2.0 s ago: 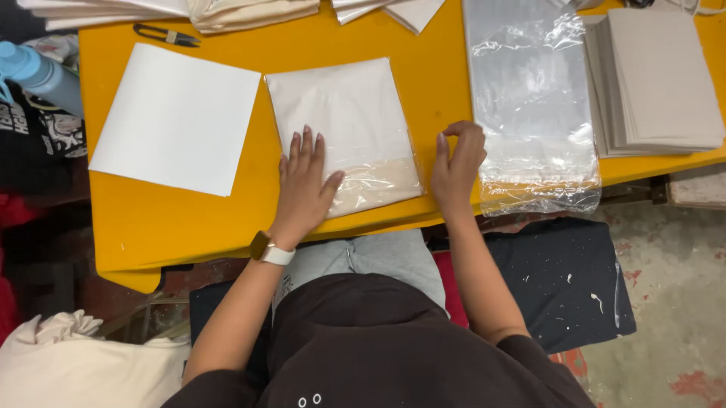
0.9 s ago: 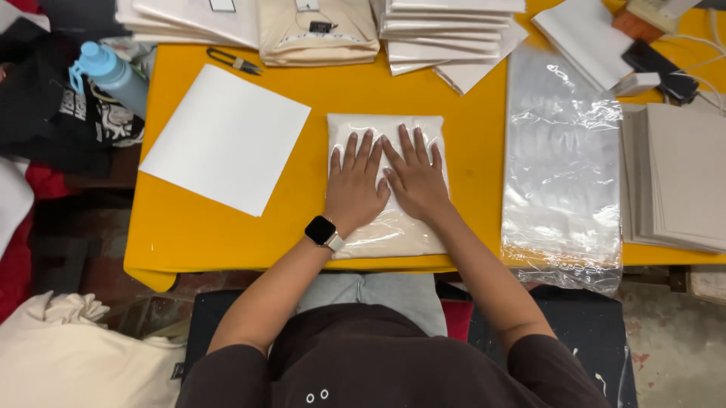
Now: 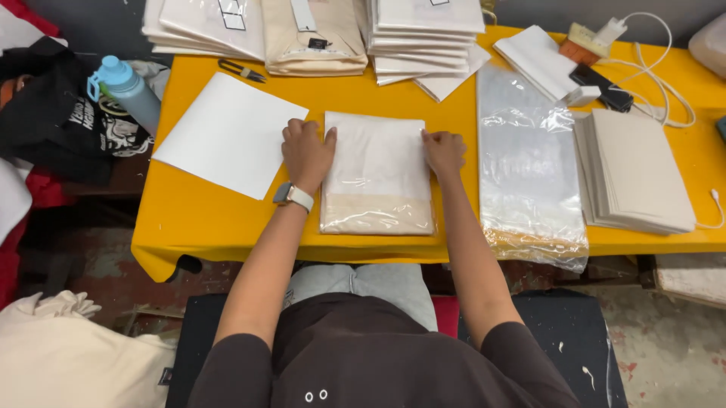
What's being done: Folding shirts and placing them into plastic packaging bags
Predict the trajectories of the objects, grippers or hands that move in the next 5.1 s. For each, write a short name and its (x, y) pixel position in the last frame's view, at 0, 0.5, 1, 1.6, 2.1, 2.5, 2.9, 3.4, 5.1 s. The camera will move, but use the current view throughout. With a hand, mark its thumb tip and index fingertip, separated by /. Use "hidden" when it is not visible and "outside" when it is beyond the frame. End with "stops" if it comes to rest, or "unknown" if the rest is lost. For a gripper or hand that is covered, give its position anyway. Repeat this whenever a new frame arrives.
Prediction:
bagged folded cream shirt: (377, 173) (394, 155) (372, 175) (372, 177) (417, 74) outside outside outside hidden
folded cream FUBU shirt with tag: (314, 31) (314, 31) (314, 31) (314, 31) (314, 31) (314, 31) outside outside (494, 154)
left hand: (335, 130)/(318, 128) (316, 168)/(335, 139) (367, 179)/(366, 149) (355, 168)/(353, 141) (374, 71)/(357, 49) (408, 8)/outside (328, 79)/(335, 38) (324, 59)/(332, 48) (281, 28)/(276, 27)
right hand: (423, 129)/(431, 138) (495, 196)/(476, 163) (374, 173)/(371, 149) (395, 160)/(402, 134) (463, 89)/(485, 67) outside/(467, 2) (535, 41)/(536, 35) (388, 123)/(379, 120) (531, 199)/(531, 178)

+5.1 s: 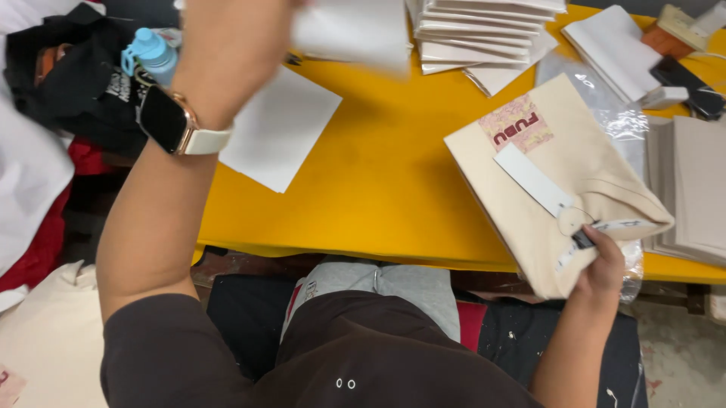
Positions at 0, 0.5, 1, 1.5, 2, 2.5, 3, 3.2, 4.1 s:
folded cream FUBU shirt with tag: (552, 185) (471, 218) (494, 224) (506, 226) (465, 200) (462, 199) (451, 194) stops
folded white tissue paper sheet: (352, 32) (389, 171) (411, 152) (388, 164) (374, 155) (373, 156) (367, 161) (363, 155) (428, 175)
left hand: (321, 26)/(314, 23) (432, 108)/(430, 95) (390, 154)/(392, 152) (392, 184)/(399, 156) (381, 170)/(399, 156) (392, 182)/(400, 149) (381, 166)/(384, 134) (343, 150)/(311, 132) (470, 204)/(468, 210)
right hand: (585, 228)/(587, 203) (526, 229)/(520, 215) (543, 237)/(545, 223) (554, 236)/(554, 218) (512, 205)/(506, 191) (506, 201)/(505, 191) (459, 217)/(454, 195) (469, 204)/(462, 193) (478, 178)/(481, 171)

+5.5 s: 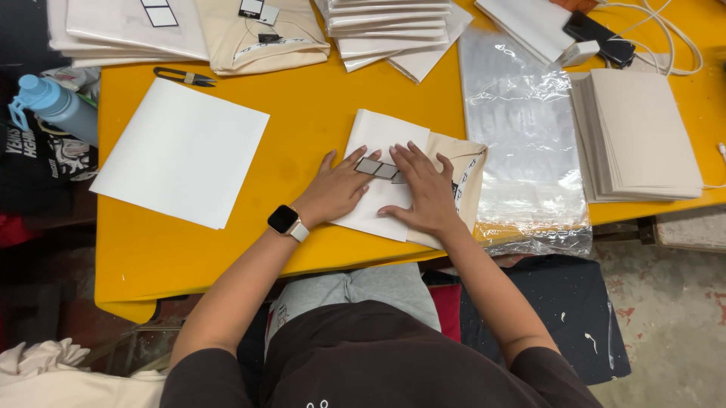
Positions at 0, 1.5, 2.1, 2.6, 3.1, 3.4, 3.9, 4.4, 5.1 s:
clear plastic packaging bag: hidden hidden hidden hidden (528, 138) (529, 130) outside (255, 137) (226, 146)
left hand: (369, 188)/(376, 181) (360, 191)/(361, 132) (377, 143)/(370, 121) (395, 186)/(391, 151) (399, 179)/(393, 146) (398, 175)/(396, 144) (399, 164)/(393, 126) (222, 103)/(176, 89) (392, 231)/(386, 198)
right hand: (376, 211)/(390, 151) (376, 203)/(386, 158) (371, 206)/(382, 160) (390, 199)/(388, 164) (495, 58)/(502, 56) (493, 45)/(509, 45) outside (381, 102)/(391, 86) (392, 144)/(398, 121)

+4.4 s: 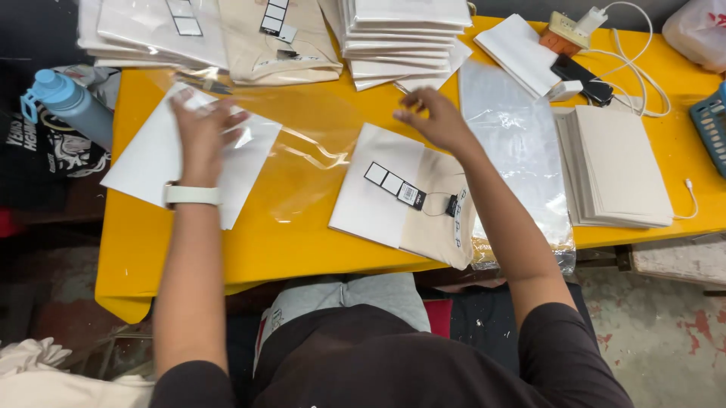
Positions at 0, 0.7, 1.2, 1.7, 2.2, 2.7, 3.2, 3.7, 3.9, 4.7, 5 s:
folded cream FUBU shirt with tag: (406, 195) (403, 195) (410, 193) (384, 208) (360, 220) (360, 210) (361, 226) (350, 212) stops
folded white tissue paper sheet: (378, 185) (379, 184) (382, 183) (355, 199) (331, 211) (331, 197) (333, 216) (322, 195) stops
clear plastic packaging bag: (267, 142) (246, 145) (246, 145) (243, 135) (258, 142) (265, 135) (264, 132) (277, 142) (278, 135) (268, 158) (269, 159)
left hand: (238, 107)/(194, 90) (394, 238)/(389, 208) (332, 229)/(327, 193) (301, 150)/(292, 136) (311, 159)/(332, 144) (291, 177)/(300, 161) (295, 147)/(295, 129) (300, 173)/(310, 172) (270, 194)/(272, 179) (267, 240)/(276, 237) (266, 240)/(275, 235)
right hand: (392, 116)/(401, 103) (396, 157)/(402, 137) (403, 153)/(405, 133) (376, 165)/(376, 131) (349, 170)/(356, 114) (356, 162)/(366, 110) (354, 179)/(366, 123) (348, 161)/(359, 111) (353, 158)/(350, 137) (357, 159)/(351, 146) (358, 158)/(353, 145)

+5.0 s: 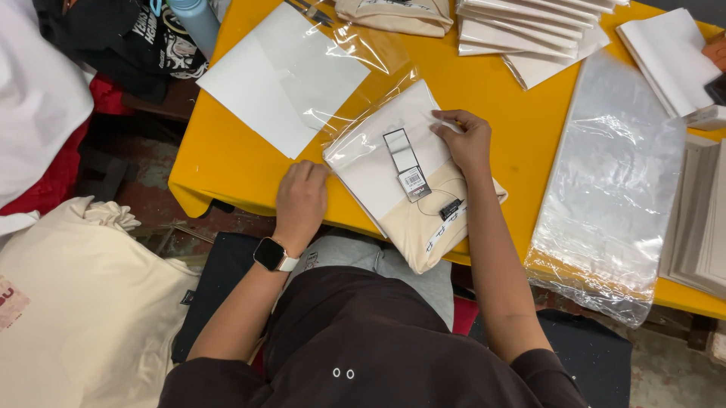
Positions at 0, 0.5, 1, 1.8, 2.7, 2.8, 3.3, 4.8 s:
folded cream FUBU shirt with tag: (413, 176) (421, 173) (424, 173) (392, 151) (388, 142) (388, 142) (388, 142) (387, 156)
folded white tissue paper sheet: (388, 150) (401, 145) (412, 143) (361, 142) (357, 130) (357, 130) (357, 130) (357, 149)
clear plastic packaging bag: (349, 96) (383, 119) (400, 133) (406, 156) (402, 147) (406, 147) (406, 143) (392, 157)
left hand: (322, 180)/(331, 178) (393, 224)/(395, 223) (404, 223)/(435, 215) (443, 134)/(455, 107) (469, 256)/(506, 237) (473, 245)/(503, 231) (482, 233)/(476, 231) (432, 108)/(438, 93)
right hand: (436, 126)/(435, 111) (480, 151)/(477, 145) (471, 242)/(462, 178) (536, 187)/(546, 187) (510, 181)/(504, 168) (534, 190)/(536, 180) (493, 213)/(486, 204) (457, 182)/(433, 169)

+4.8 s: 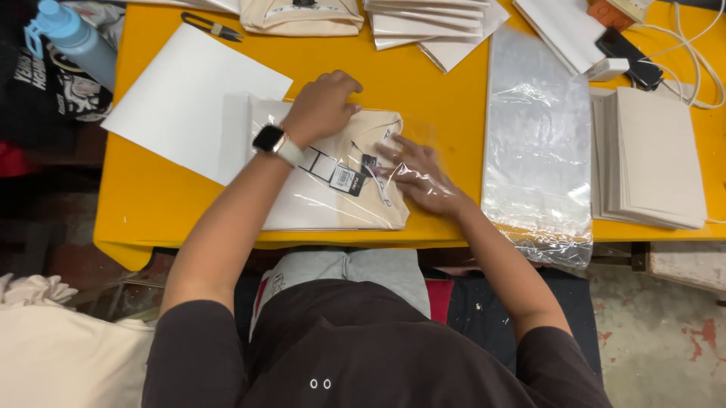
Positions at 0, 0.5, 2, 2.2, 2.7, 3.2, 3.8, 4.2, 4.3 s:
folded cream FUBU shirt with tag: (327, 165) (337, 165) (351, 59) (344, 114) (344, 128) (339, 97) (338, 120) stops
folded white tissue paper sheet: (295, 164) (303, 170) (341, 84) (342, 90) (344, 104) (336, 76) (335, 106) stops
clear plastic packaging bag: (331, 165) (342, 166) (355, 56) (344, 143) (346, 159) (343, 132) (345, 151) stops
left hand: (361, 110)/(363, 94) (369, 114)/(365, 97) (279, 1)/outside (277, 148)/(286, 143) (299, 204)/(295, 174) (301, 167)/(289, 151) (320, 189)/(329, 151) stops
right hand: (400, 176)/(376, 168) (410, 249)/(385, 236) (451, 31)/(448, 34) (414, 152)/(411, 157) (394, 201)/(397, 186) (400, 162)/(405, 147) (298, 241)/(294, 233) (353, 261)/(352, 262) (452, 278)/(450, 276)

